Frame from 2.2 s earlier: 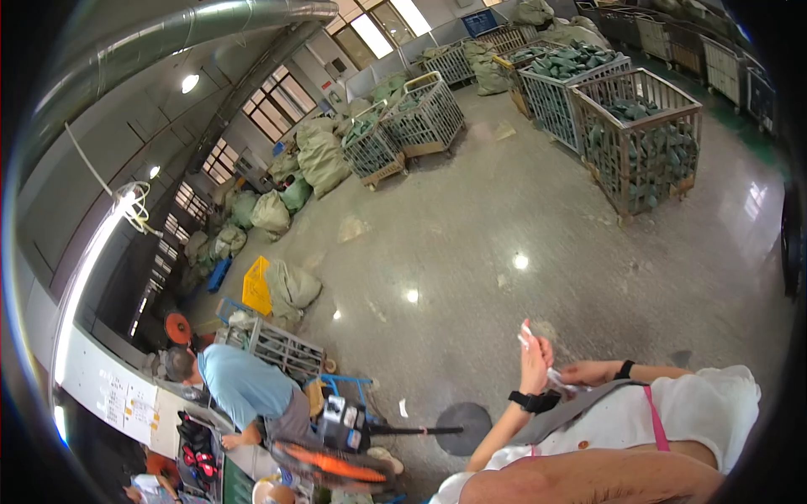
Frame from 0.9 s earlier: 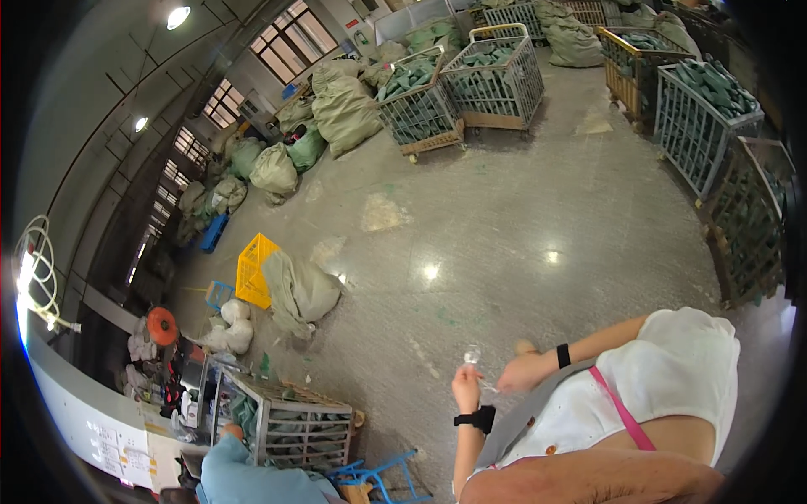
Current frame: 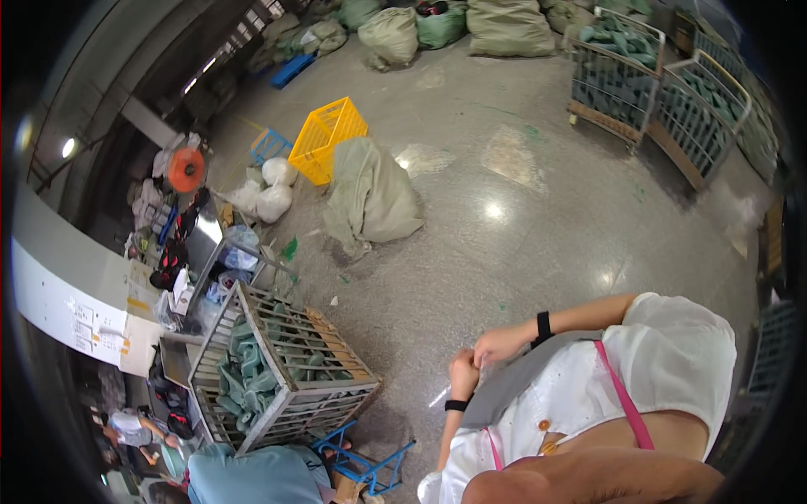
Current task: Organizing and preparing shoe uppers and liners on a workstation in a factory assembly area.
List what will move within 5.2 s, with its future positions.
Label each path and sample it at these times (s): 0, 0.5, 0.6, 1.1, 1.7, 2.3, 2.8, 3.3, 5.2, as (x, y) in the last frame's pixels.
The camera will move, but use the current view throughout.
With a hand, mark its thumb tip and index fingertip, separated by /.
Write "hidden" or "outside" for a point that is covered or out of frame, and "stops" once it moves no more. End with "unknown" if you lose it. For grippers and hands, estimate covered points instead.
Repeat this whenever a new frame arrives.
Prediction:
green woven sack: (371, 195) (371, 195) (371, 195) (371, 195) (371, 195) (366, 190) (359, 169) (349, 164) (284, 160)
stack of black and red shoe uppers: hidden hidden hidden hidden hidden hidden hidden (357, 143) (202, 200)
stack of black and red shoe uppers: hidden hidden hidden hidden hidden hidden hidden (332, 166) (204, 237)
white tie strip: (464, 378) (395, 260) (392, 256) (334, 208) (310, 206) hidden hidden hidden hidden
left hand: (478, 355)/(473, 350) (384, 269)/(384, 268) (390, 265)/(388, 263) (332, 215)/(328, 211) (305, 203)/(304, 203) (353, 197)/(345, 198) (336, 190)/(334, 190) (352, 149)/(351, 148) (168, 200)/(171, 197)
right hand: (484, 366)/(480, 367) (404, 272)/(408, 276) (381, 240)/(384, 245) (329, 201)/(334, 204) (316, 205)/(321, 207) (370, 172)/(372, 173) (383, 120)/(377, 117) (375, 127)/(369, 121) (262, 211)/(270, 219)

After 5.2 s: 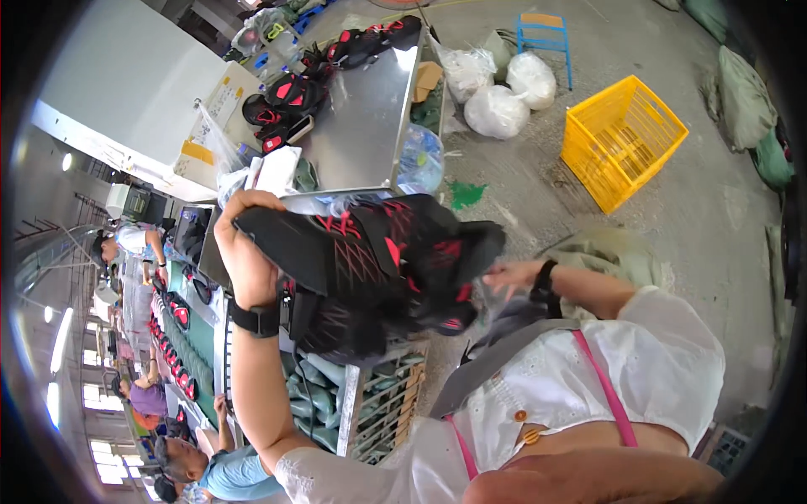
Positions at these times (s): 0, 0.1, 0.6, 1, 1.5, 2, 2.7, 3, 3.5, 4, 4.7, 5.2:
stack of black and red shoe uppers: (385, 252) (378, 227) (300, 72) (359, 101) (356, 95) (358, 83) (373, 79) (368, 87) stops
stack of black and red shoe uppers: (343, 328) (349, 316) (267, 64) (313, 135) (313, 135) (313, 135) (332, 128) (339, 149) (335, 145) (330, 143) stops
white bundle string: hidden hidden hidden hidden hidden hidden hidden (319, 135) (319, 135) (344, 110) stops
left hand: (264, 214)/(278, 208) (268, 180)/(284, 183) (208, 64)/(199, 64) (351, 198)/(339, 183) (352, 124)/(339, 105) (374, 132)/(363, 125) (357, 114)/(352, 110) (335, 108)/(331, 108) (343, 125)/(336, 119) (341, 125)/(335, 131) (347, 107)/(347, 111) (343, 106)/(342, 110)
right hand: (490, 282)/(487, 279) (491, 257)/(478, 272) (406, 87)/(397, 97) (398, 104)/(407, 100) (392, 124)/(395, 121) (388, 78)/(382, 72) (395, 58)/(384, 64) (348, 94)/(336, 94) (353, 86)/(342, 91) (357, 85)/(357, 88) (349, 93)/(350, 96) (351, 97)/(351, 100)

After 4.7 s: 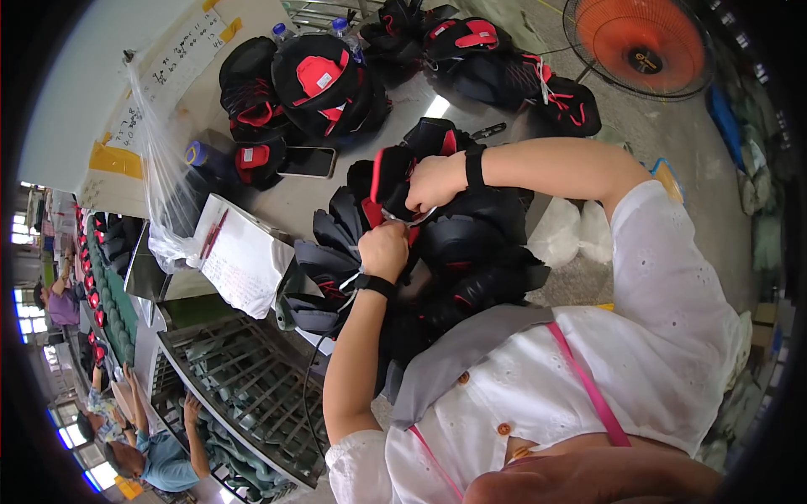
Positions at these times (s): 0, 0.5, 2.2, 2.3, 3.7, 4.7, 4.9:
stack of black and red shoe uppers: (473, 227) (466, 224) (468, 217) (467, 221) (483, 218) (483, 218) (494, 233)
stack of black and red shoe uppers: (347, 265) (345, 271) (353, 284) (354, 288) (339, 284) stops
white bundle string: (410, 222) (406, 217) (348, 254) (350, 255) (303, 189) (278, 270) (270, 332)
left hand: (406, 231)/(401, 235) (402, 225)/(396, 228) (316, 192)/(321, 194) (319, 193)/(322, 194) (318, 221)/(312, 214) (246, 236)/(251, 233) (216, 300)/(228, 297)
right hand: (427, 207)/(423, 206) (424, 214)/(420, 209) (433, 121)/(434, 123) (432, 120)/(432, 124) (297, 198)/(312, 215) (424, 336)/(380, 324) (463, 303)/(440, 295)

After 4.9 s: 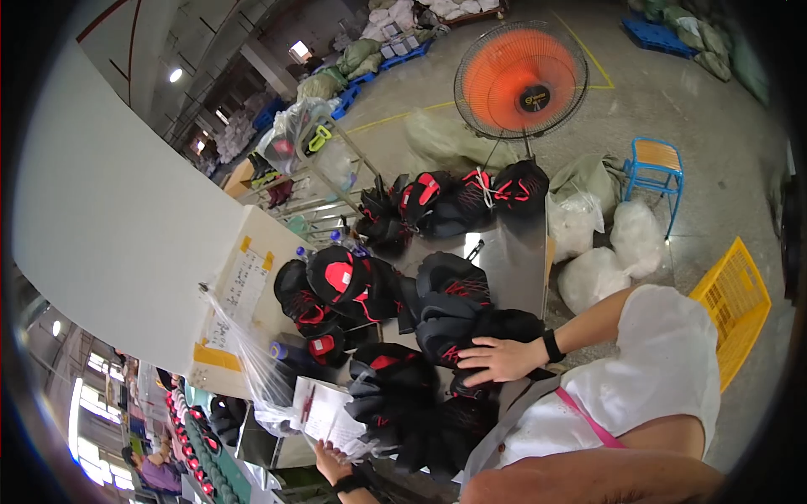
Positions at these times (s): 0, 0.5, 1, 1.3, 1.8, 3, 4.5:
stack of black and red shoe uppers: (469, 321) (445, 321) (450, 319) (457, 308) (466, 309) stops
white bundle string: (359, 451) (341, 354) (341, 354) hidden hidden hidden hidden
long white tie strip: hidden hidden hidden (427, 438) (375, 390) (440, 367) (418, 339)
left hand: (317, 441)/(327, 439) (493, 396)/(451, 389) (486, 401)/(483, 407) (416, 433)/(438, 429) (334, 388)/(302, 394) (435, 306)/(437, 299) (443, 315)/(446, 300)
right hand: (497, 382)/(468, 382) (511, 354)/(478, 326) (506, 313)/(476, 323) (516, 297)/(496, 313) (514, 324)/(519, 269) (502, 322)/(505, 292) (508, 322)/(511, 301)

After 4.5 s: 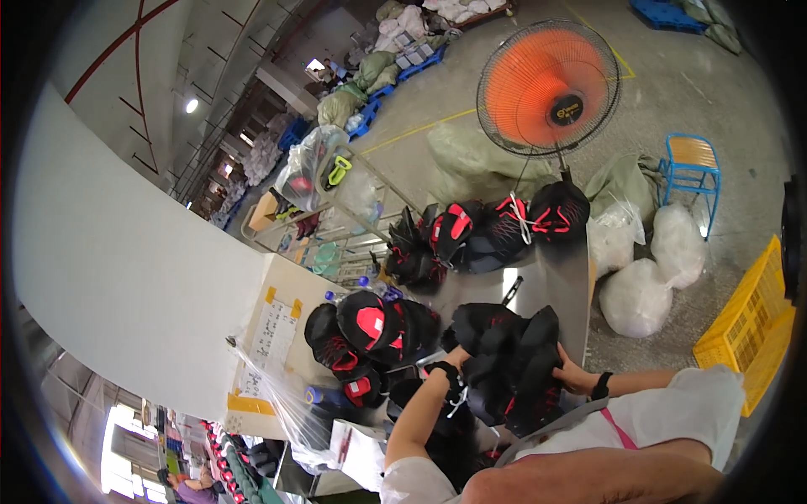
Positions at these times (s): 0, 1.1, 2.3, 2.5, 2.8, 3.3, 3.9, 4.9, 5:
stack of black and red shoe uppers: (507, 363) (502, 360) (518, 364) (504, 338) (457, 357) outside outside (239, 450) (240, 459)
long white tie strip: (456, 398) hidden hidden hidden hidden (496, 389) stops
left hand: (483, 359)/(486, 342) (478, 356)/(482, 341) (487, 356)/(488, 339) (467, 343)/(467, 325) (413, 375)/(412, 355) outside outside (230, 442)/(226, 432) (240, 456)/(233, 448)
right hand: (551, 372)/(554, 342) (547, 378)/(544, 349) (560, 373)/(556, 343) (562, 361)/(550, 307) (561, 406)/(529, 318) outside outside (250, 457)/(243, 430) (248, 463)/(237, 438)

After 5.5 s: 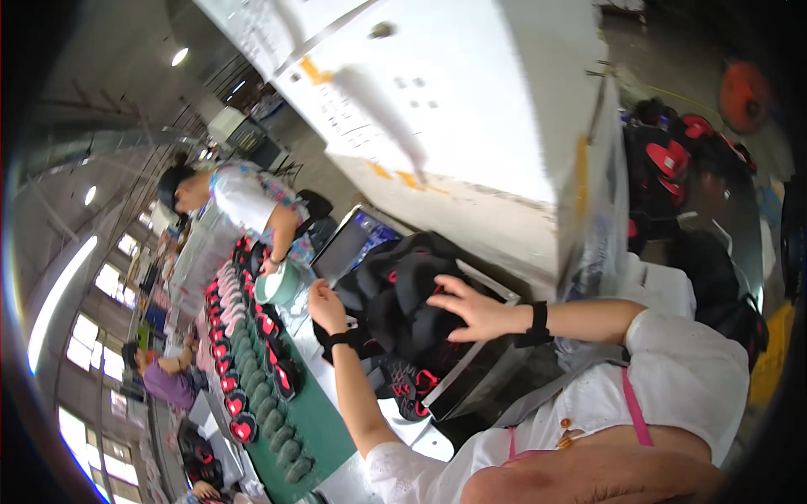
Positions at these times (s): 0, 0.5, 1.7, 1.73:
stack of black and red shoe uppers: (403, 300) (680, 315) hidden hidden
stack of black and red shoe uppers: (719, 283) (719, 283) (704, 313) (706, 312)
left hand: (322, 287)/(325, 282) (714, 242)/(720, 232) (694, 233)/(686, 229) (697, 234)/(688, 230)
right hand: (454, 335)/(433, 300) (696, 403)/(692, 393) (739, 296)/(733, 290) (738, 297)/(734, 293)

